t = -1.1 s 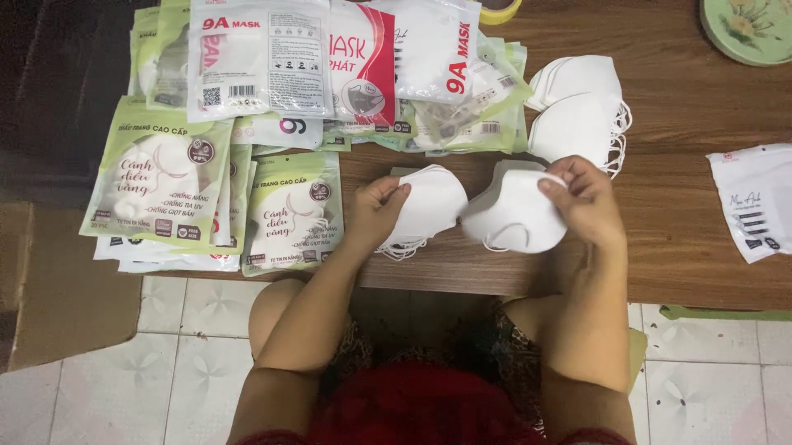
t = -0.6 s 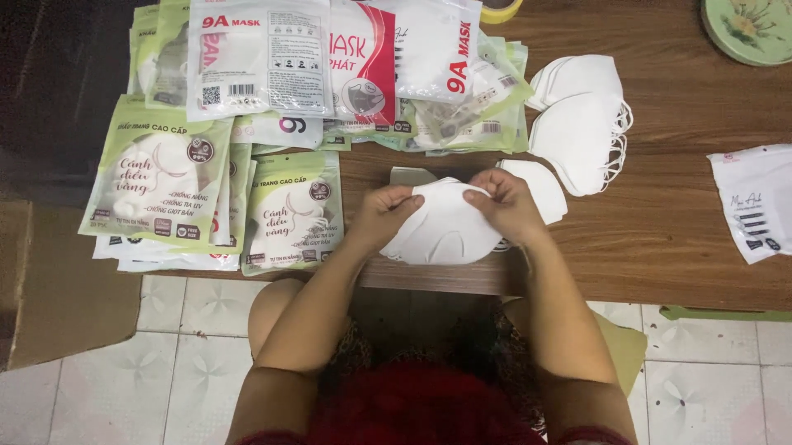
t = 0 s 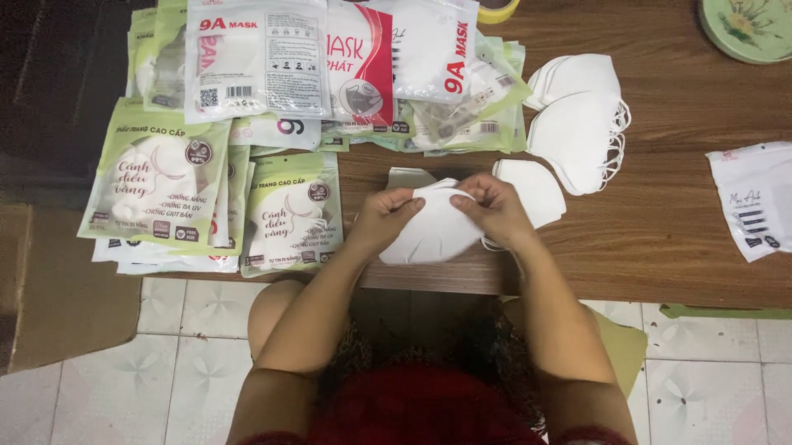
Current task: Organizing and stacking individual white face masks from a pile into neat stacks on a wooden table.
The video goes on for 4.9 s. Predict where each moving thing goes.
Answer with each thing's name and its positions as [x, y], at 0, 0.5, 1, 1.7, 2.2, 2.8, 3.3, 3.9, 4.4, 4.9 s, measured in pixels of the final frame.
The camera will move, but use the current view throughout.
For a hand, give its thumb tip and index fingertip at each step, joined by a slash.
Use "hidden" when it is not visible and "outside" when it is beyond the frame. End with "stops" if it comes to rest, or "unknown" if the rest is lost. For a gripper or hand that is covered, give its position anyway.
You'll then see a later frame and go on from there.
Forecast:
stack of white face masks: [428, 222] [425, 213] [425, 210] [426, 220] [432, 225] [428, 213] [425, 211] [423, 206] [423, 206] [427, 219]
white face mask: [535, 190] [535, 190] [511, 200] [443, 228] [435, 231] hidden hidden hidden hidden hidden
white face mask: hidden hidden hidden [528, 199] [528, 199] [528, 199] [508, 207] [515, 228] [520, 273] [439, 231]
left hand: [417, 204]/[422, 198] [407, 195]/[413, 191] [406, 191]/[411, 188] [417, 203]/[422, 198] [418, 205]/[422, 200] [406, 192]/[412, 187] [405, 189]/[411, 187] [402, 187]/[407, 184] [400, 187]/[406, 184] [419, 203]/[422, 196]
right hand: [456, 201]/[460, 192] [520, 201]/[540, 169] [542, 178]/[548, 174] [472, 195]/[476, 186] [462, 200]/[466, 191] [524, 201]/[536, 173] [535, 192]/[537, 175] [536, 197]/[538, 187] [519, 213]/[521, 192] [467, 204]/[470, 195]

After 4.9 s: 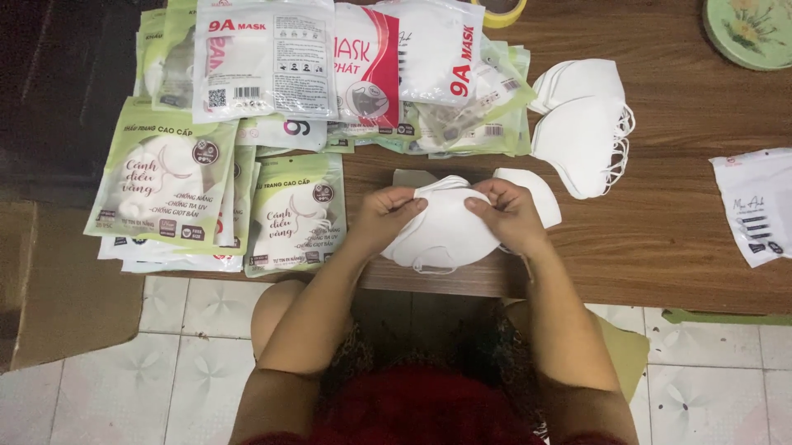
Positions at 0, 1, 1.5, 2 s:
left hand: [421, 203]/[423, 196] [420, 204]/[425, 195] [413, 197]/[409, 165] [413, 205]/[424, 194]
right hand: [469, 204]/[471, 196] [453, 218]/[459, 192] [527, 195]/[539, 178] [525, 203]/[538, 187]

